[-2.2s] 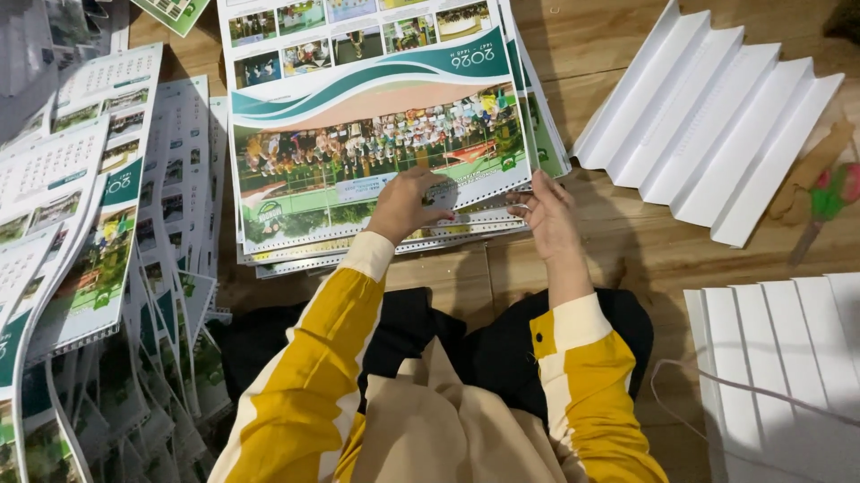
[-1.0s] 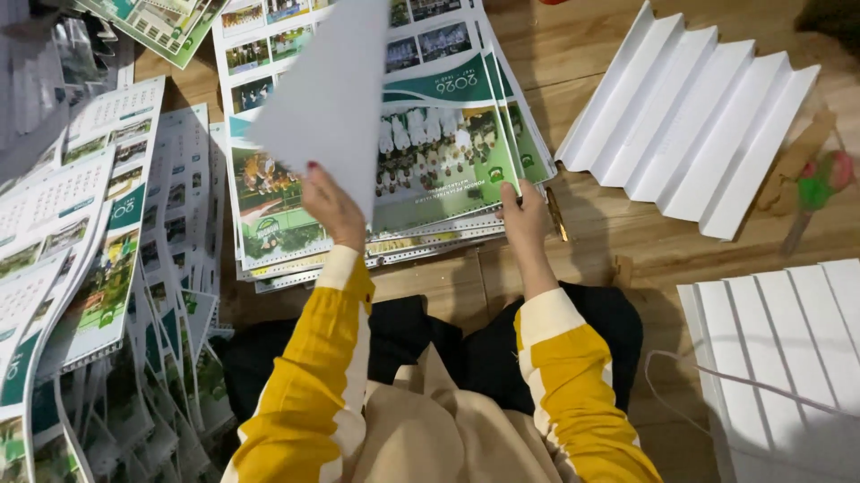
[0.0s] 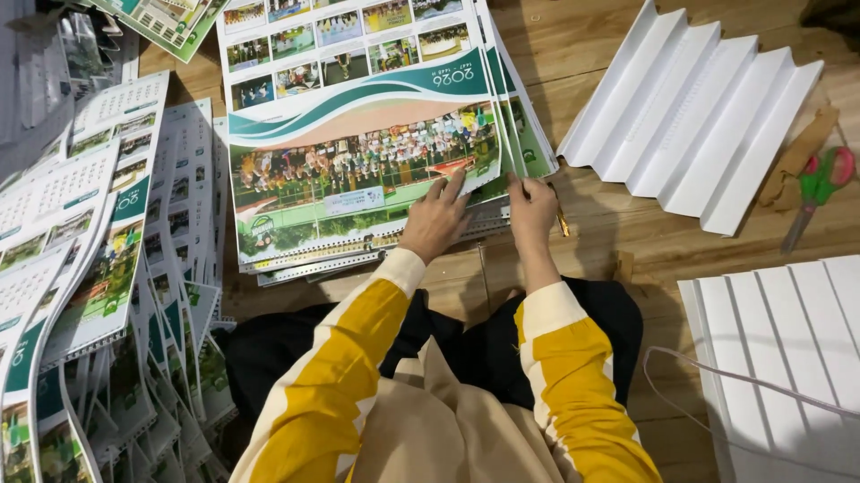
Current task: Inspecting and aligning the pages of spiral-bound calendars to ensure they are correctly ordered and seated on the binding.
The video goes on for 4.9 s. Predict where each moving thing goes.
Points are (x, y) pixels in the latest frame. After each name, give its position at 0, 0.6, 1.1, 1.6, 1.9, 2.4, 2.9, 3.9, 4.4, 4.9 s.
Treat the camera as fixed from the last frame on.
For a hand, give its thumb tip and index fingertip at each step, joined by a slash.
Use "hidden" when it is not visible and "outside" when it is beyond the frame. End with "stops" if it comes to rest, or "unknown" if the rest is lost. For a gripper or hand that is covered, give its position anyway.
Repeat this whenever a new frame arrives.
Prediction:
2026 photo wall calendar with green pages: (363, 107) (364, 98) (364, 101) (370, 90) (355, 86) (363, 104) (370, 100) (381, 105) (371, 106) (365, 105)
left hand: (468, 211)/(466, 190) (281, 140)/(275, 128) (392, 158)/(395, 128) (269, 124)/(260, 81) (424, 170)/(447, 156) (473, 229)/(475, 203) (421, 174)/(425, 178) (475, 191)/(515, 179) (457, 186)/(481, 165) (473, 216)/(469, 187)
right hand: (518, 175)/(511, 201) (505, 186)/(517, 180) (512, 186)/(514, 179) (513, 186)/(512, 179) (514, 187)/(515, 181) (516, 196)/(520, 176) (508, 186)/(518, 173) (517, 193)/(522, 173) stops

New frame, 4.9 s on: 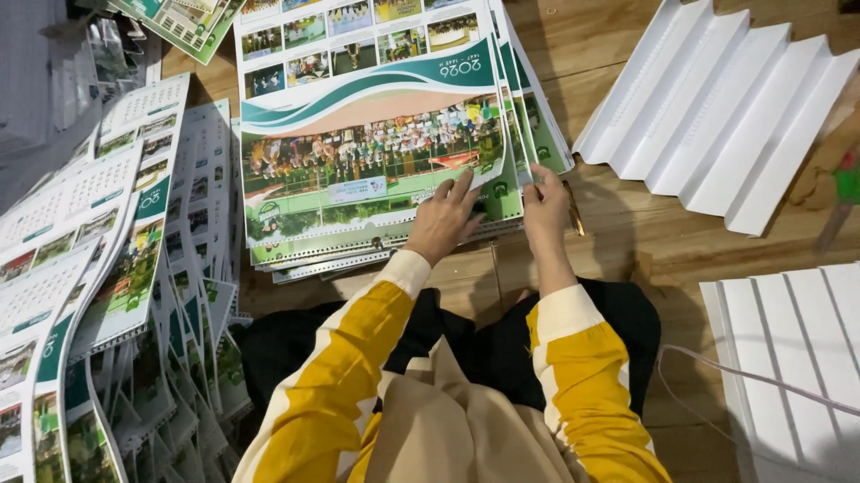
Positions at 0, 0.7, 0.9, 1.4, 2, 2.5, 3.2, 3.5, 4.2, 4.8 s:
2026 photo wall calendar with green pages: (374, 101) (372, 106) (339, 113) (353, 148) (329, 131) outside (177, 24) (202, 27) (251, 6) (208, 29)
left hand: (483, 212)/(479, 183) (332, 119)/(329, 92) (427, 207)/(467, 185) (428, 331)/(458, 337) (367, 266)/(365, 262) (272, 117)/(260, 123) (293, 72)/(272, 49) (322, 66)/(282, 35) (251, 50)/(245, 24) (426, 245)/(419, 195)
right hand: (531, 183)/(532, 163) (536, 174)/(539, 164) (563, 162)/(524, 170) (524, 222)/(532, 189) (510, 231)/(519, 196) (360, 72)/(344, 63) (434, 207)/(433, 187) (429, 200)/(432, 180) (445, 175)/(443, 175) (504, 194)/(521, 168)

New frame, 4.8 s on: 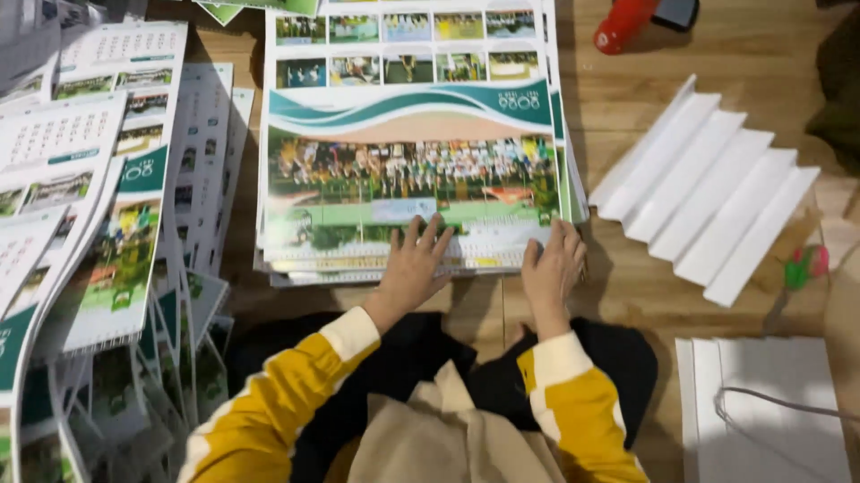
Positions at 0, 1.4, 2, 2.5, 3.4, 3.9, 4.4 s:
2026 photo wall calendar with green pages: (410, 101) (411, 123) (411, 122) (412, 124) (408, 121) (408, 127) (407, 110)
left hand: (445, 277)/(450, 228) (423, 225)/(426, 233) (449, 232)/(450, 218) (475, 245)/(468, 211) (424, 224)/(426, 233) (467, 238)/(468, 210) (463, 236)/(463, 203)
right hand: (533, 242)/(553, 221) (560, 239)/(562, 229) (569, 233)/(568, 226) (585, 220)/(567, 217) (560, 231)/(553, 239) (566, 224)/(556, 231) (579, 227)/(564, 231)

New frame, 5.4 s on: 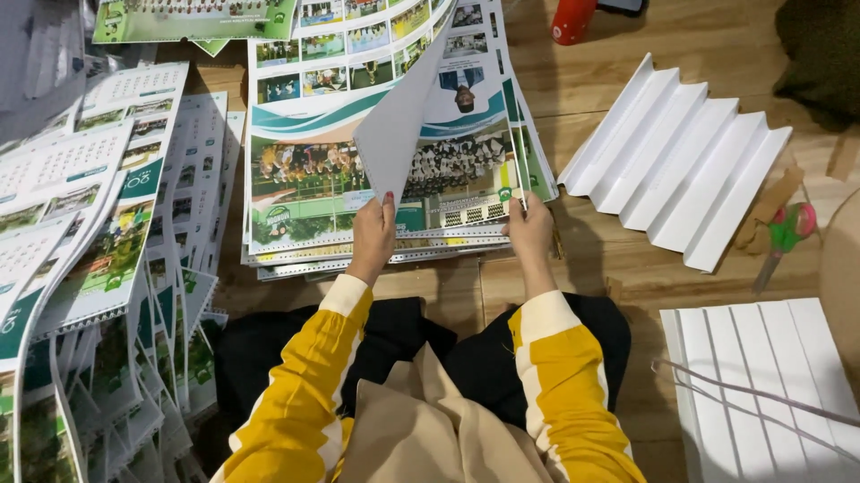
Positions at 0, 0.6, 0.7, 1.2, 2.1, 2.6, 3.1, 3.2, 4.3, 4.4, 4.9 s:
2026 photo wall calendar with green pages: (383, 105) (381, 103) (384, 104) (377, 112) (381, 135) (384, 112) (387, 113) (386, 112) (381, 237) (383, 237) (376, 245)
left hand: (384, 196)/(393, 219) (434, 216)/(430, 186) (446, 220)/(432, 187) (424, 208)/(422, 180) (400, 197)/(401, 199) (442, 219)/(431, 183) (423, 212)/(439, 183) (419, 206)/(442, 180) (309, 268)/(277, 238) (272, 267)/(236, 250) (251, 283)/(239, 277)
right hand: (513, 200)/(511, 199) (517, 194)/(504, 197) (516, 194)/(505, 193) (523, 184)/(505, 194) (521, 194)/(520, 192) (520, 193)/(510, 201) (536, 182)/(517, 193) (542, 180)/(518, 190) (509, 237)/(513, 224) (511, 234)/(518, 221) (500, 244)/(525, 228)

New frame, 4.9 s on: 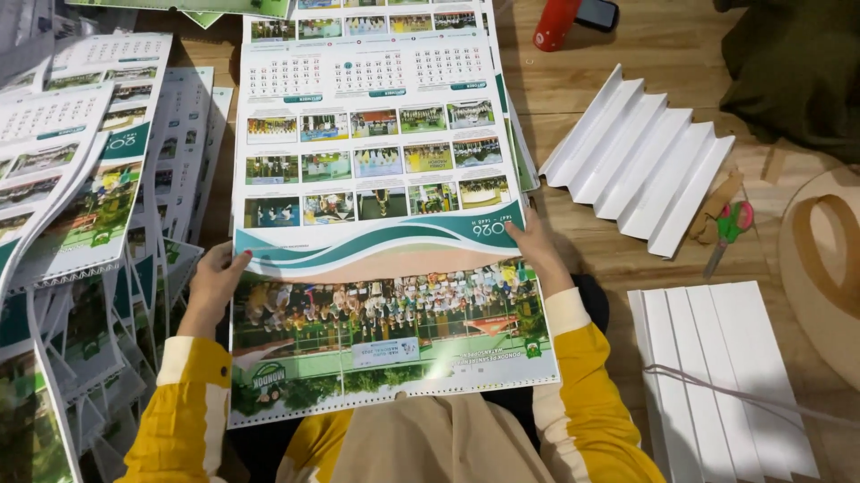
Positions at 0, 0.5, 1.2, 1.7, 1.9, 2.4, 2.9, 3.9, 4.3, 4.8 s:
2026 photo wall calendar with green pages: (380, 217) (376, 210) (397, 51) (387, 75) (370, 99) (375, 120) (388, 120) (386, 124) (374, 142) (376, 120)
left hand: (250, 250)/(232, 246) (261, 253)/(233, 233) (256, 95)/(194, 75) (213, 117)/(204, 97) (238, 153)/(213, 137) (266, 178)/(242, 188) (393, 21)/outside (432, 87)/(377, 10) (465, 260)/(469, 219) (464, 264)/(466, 225)
right hand: (500, 222)/(520, 209) (496, 228)/(503, 216) (556, 80)/(586, 56) (550, 98)/(562, 73) (516, 142)/(523, 134) (512, 218)/(512, 210) (518, 219)/(524, 215) (512, 210)/(514, 208) (519, 199)/(518, 200) (525, 210)/(520, 205)

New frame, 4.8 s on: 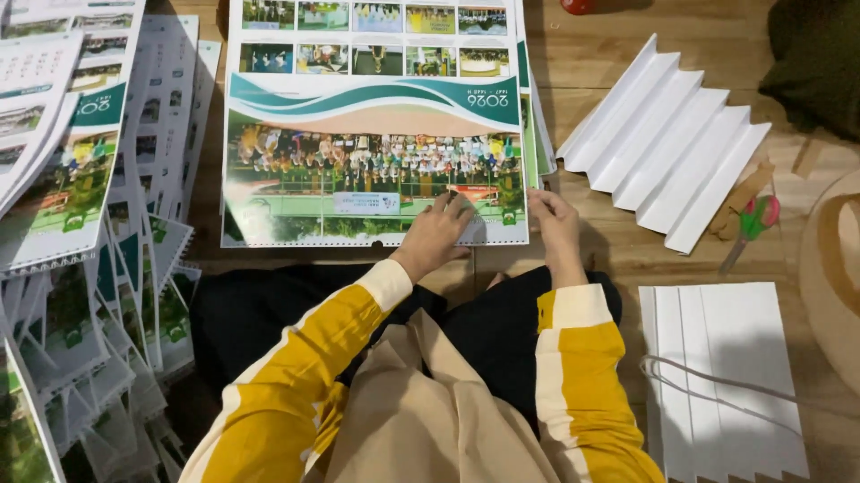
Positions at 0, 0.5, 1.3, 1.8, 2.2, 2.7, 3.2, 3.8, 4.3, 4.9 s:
2026 photo wall calendar with green pages: (376, 94) (385, 93) (378, 95) (373, 86) (378, 99) (373, 109) (378, 95) (383, 112) (387, 97) (385, 98)
right hand: (533, 199)/(529, 192) (579, 177)/(593, 164) (530, 208)/(520, 204) (527, 200)/(524, 198) (532, 203)/(524, 200) (536, 205)/(529, 202) (538, 193)/(527, 182) (539, 194)/(531, 190) (552, 184)/(535, 184) (539, 184)/(528, 186)

